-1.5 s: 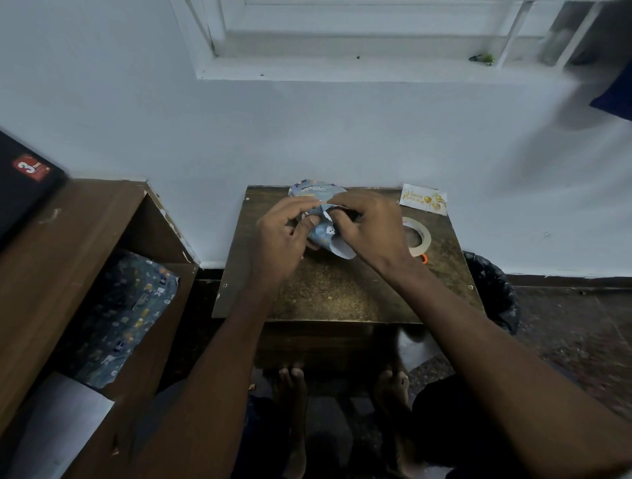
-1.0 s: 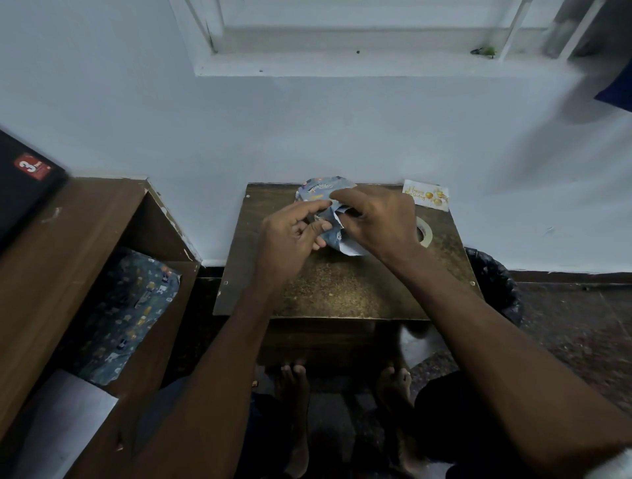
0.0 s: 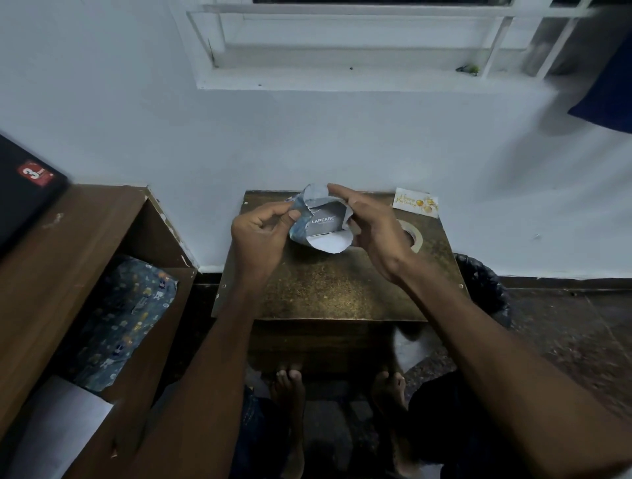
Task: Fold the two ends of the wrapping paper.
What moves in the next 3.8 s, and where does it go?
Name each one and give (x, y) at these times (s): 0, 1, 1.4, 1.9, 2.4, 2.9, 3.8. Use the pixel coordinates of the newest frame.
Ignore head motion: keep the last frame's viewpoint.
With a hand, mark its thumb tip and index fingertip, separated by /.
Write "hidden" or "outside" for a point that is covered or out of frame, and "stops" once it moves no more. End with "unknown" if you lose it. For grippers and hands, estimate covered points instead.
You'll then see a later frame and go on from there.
box wrapped in blue patterned paper: (321, 219) (310, 203) (299, 202) (290, 203) (295, 199) (307, 210) (330, 216)
left hand: (292, 213)/(289, 203) (277, 198)/(281, 188) (273, 199)/(275, 191) (257, 195)/(266, 187) (262, 196)/(257, 191) (278, 203)/(286, 203) (308, 212)/(312, 204)
right hand: (353, 201)/(330, 190) (343, 213)/(343, 196) (329, 221)/(324, 195) (320, 217)/(315, 187) (326, 219)/(312, 187) (335, 201)/(328, 203) (344, 199)/(342, 199)

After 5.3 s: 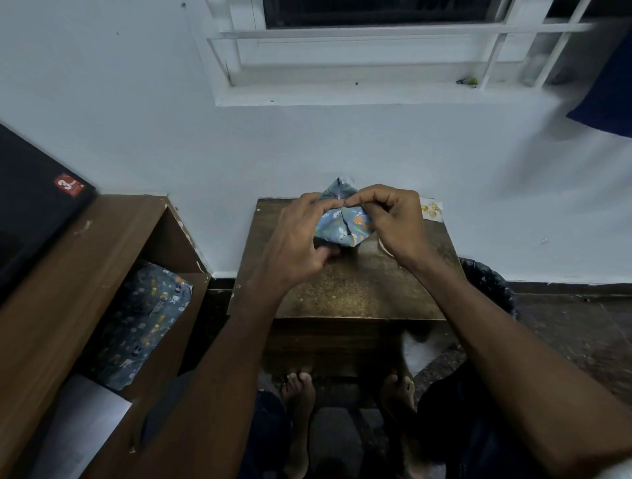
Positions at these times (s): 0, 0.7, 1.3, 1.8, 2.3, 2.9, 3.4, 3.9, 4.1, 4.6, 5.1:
box wrapped in blue patterned paper: (342, 217) (333, 207) (334, 207) (328, 213) (327, 229) (331, 237) (334, 231) (337, 227) (336, 229) (337, 232) (337, 234)
left hand: (337, 248)/(335, 202) (311, 225)/(320, 206) (308, 223)/(317, 211) (318, 213)/(296, 196) (312, 221)/(316, 203) (310, 219)/(324, 199) (303, 227)/(319, 206) (331, 240)/(324, 210) (326, 228)/(321, 210) (325, 215)/(324, 216) (326, 218)/(316, 197)
right hand: (369, 204)/(351, 205) (352, 227)/(346, 215) (349, 222)/(344, 212) (346, 225)/(344, 219) (355, 236)/(341, 225) (352, 220)/(343, 197) (356, 222)/(343, 201) (360, 220)/(345, 206) (355, 222)/(343, 208) (343, 212)/(346, 217) (351, 213)/(369, 198)

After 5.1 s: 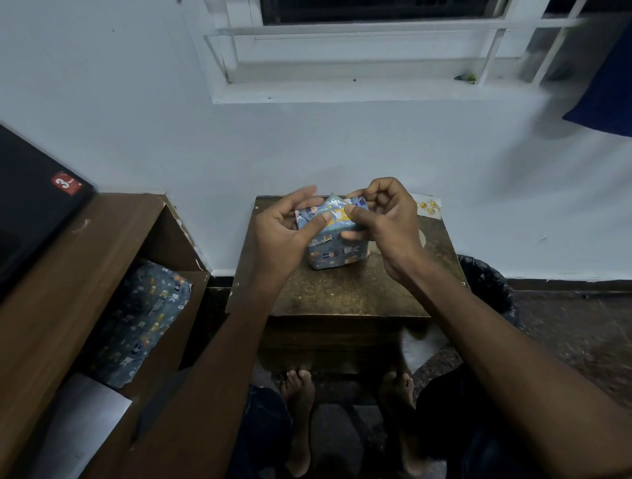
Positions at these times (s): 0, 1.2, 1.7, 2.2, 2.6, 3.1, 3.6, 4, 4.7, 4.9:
box wrapped in blue patterned paper: (335, 232) (333, 218) (329, 214) (332, 213) (333, 214) (330, 217) (328, 222) stops
left hand: (323, 215)/(314, 195) (325, 216)/(323, 209) (318, 211)/(315, 214) (325, 216)/(321, 200) (334, 226)/(333, 199) (337, 225)/(333, 210) (321, 223)/(319, 214) (323, 228)/(320, 222) (325, 230)/(318, 222) (324, 228)/(319, 227)
right hand: (349, 211)/(367, 196) (343, 214)/(343, 207) (339, 215)/(340, 202) (351, 212)/(353, 227) (352, 214)/(352, 226) (345, 208)/(342, 221) (334, 229)/(342, 220) (341, 222)/(337, 213) (345, 222)/(344, 220) (345, 220)/(343, 215)

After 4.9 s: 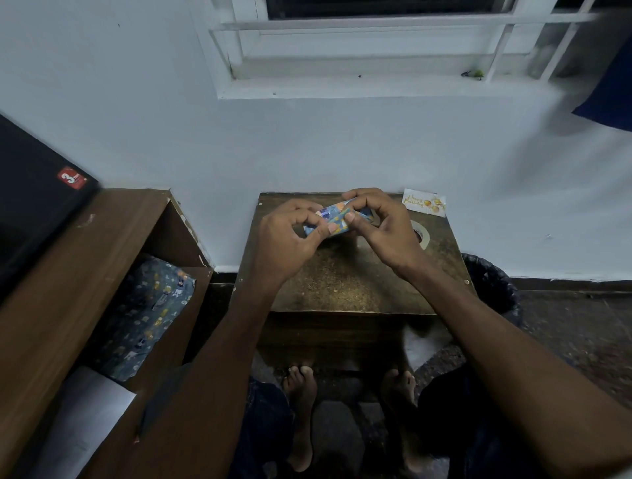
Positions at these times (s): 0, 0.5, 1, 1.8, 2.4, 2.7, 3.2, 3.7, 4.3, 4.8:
box wrapped in blue patterned paper: (337, 218) (336, 221) (335, 223) (338, 223) (342, 219) (323, 200) (322, 210) (326, 202) (319, 213) (336, 205)
left hand: (328, 225)/(323, 224) (331, 224)/(325, 223) (330, 224)/(328, 222) (330, 223)/(324, 223) (328, 219)/(329, 197) (333, 222)/(331, 201) (329, 226)/(306, 183) (316, 210)/(307, 186) (286, 208)/(321, 234) (322, 227)/(315, 225)
right hand: (349, 217)/(347, 212) (348, 216)/(342, 217) (347, 219)/(342, 219) (345, 215)/(349, 204) (340, 214)/(363, 173) (343, 220)/(339, 203) (338, 224)/(336, 193) (340, 222)/(330, 193) (341, 217)/(332, 190) (371, 196)/(367, 169)

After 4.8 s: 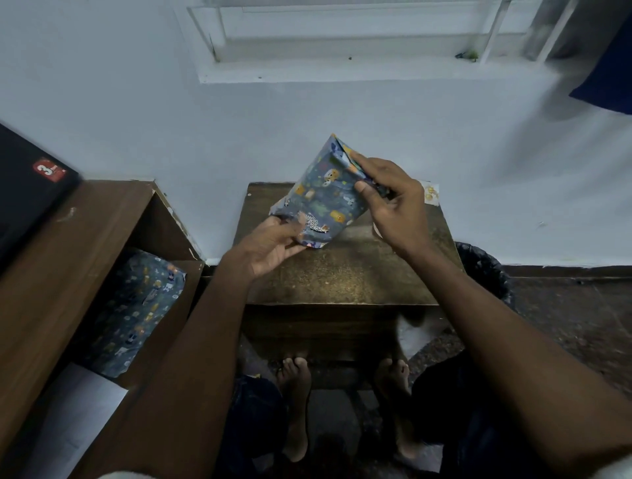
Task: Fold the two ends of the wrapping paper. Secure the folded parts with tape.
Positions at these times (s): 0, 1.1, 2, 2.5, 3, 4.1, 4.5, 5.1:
box wrapped in blue patterned paper: (326, 195) (327, 190) (311, 214) (312, 213) (315, 207) (338, 201) (333, 201) (339, 199)
roll of clear tape: (389, 227) (389, 227) (389, 227) (389, 227) (389, 227) (393, 224) (393, 195) (367, 214)
left hand: (311, 218)/(305, 216) (303, 215)/(279, 206) (275, 221)/(271, 229) (299, 194)/(312, 187) (319, 206)/(315, 183) (335, 196)/(339, 177) (329, 199)/(333, 181) (332, 189)/(333, 188)
right hand: (361, 184)/(357, 156) (360, 185)/(348, 153) (335, 217)/(308, 198) (331, 212)/(310, 197) (335, 207)/(327, 201) (386, 235)/(386, 233) (395, 209)/(398, 214) (382, 202)/(373, 206)

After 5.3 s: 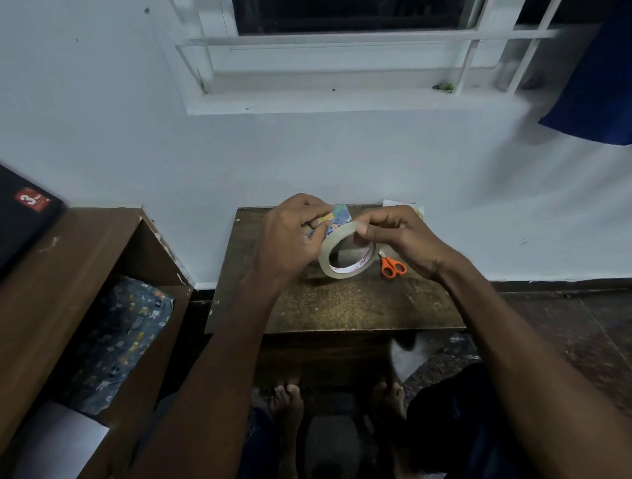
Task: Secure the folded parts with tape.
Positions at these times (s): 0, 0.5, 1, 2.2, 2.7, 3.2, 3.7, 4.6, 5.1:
box wrapped in blue patterned paper: (328, 223) (321, 216) (305, 212) (313, 237) (304, 252) (291, 236) (275, 227) (292, 247) (293, 250)
roll of clear tape: (348, 250) (345, 239) (349, 254) (339, 280) stops
left hand: (320, 223)/(326, 211) (317, 235)/(325, 210) (296, 225)/(308, 219) (306, 217)/(294, 194) (269, 239)/(272, 235) (282, 256)/(284, 263) (294, 249)/(254, 237) (278, 255)/(267, 217) (290, 250)/(273, 219)
right hand: (357, 228)/(349, 234) (351, 216)/(342, 225) (349, 236)/(341, 245) (314, 224)/(318, 209) (338, 212)/(318, 207) (303, 248)/(306, 225) (285, 262)/(295, 245) (303, 280)/(307, 246) (329, 221)/(302, 219)

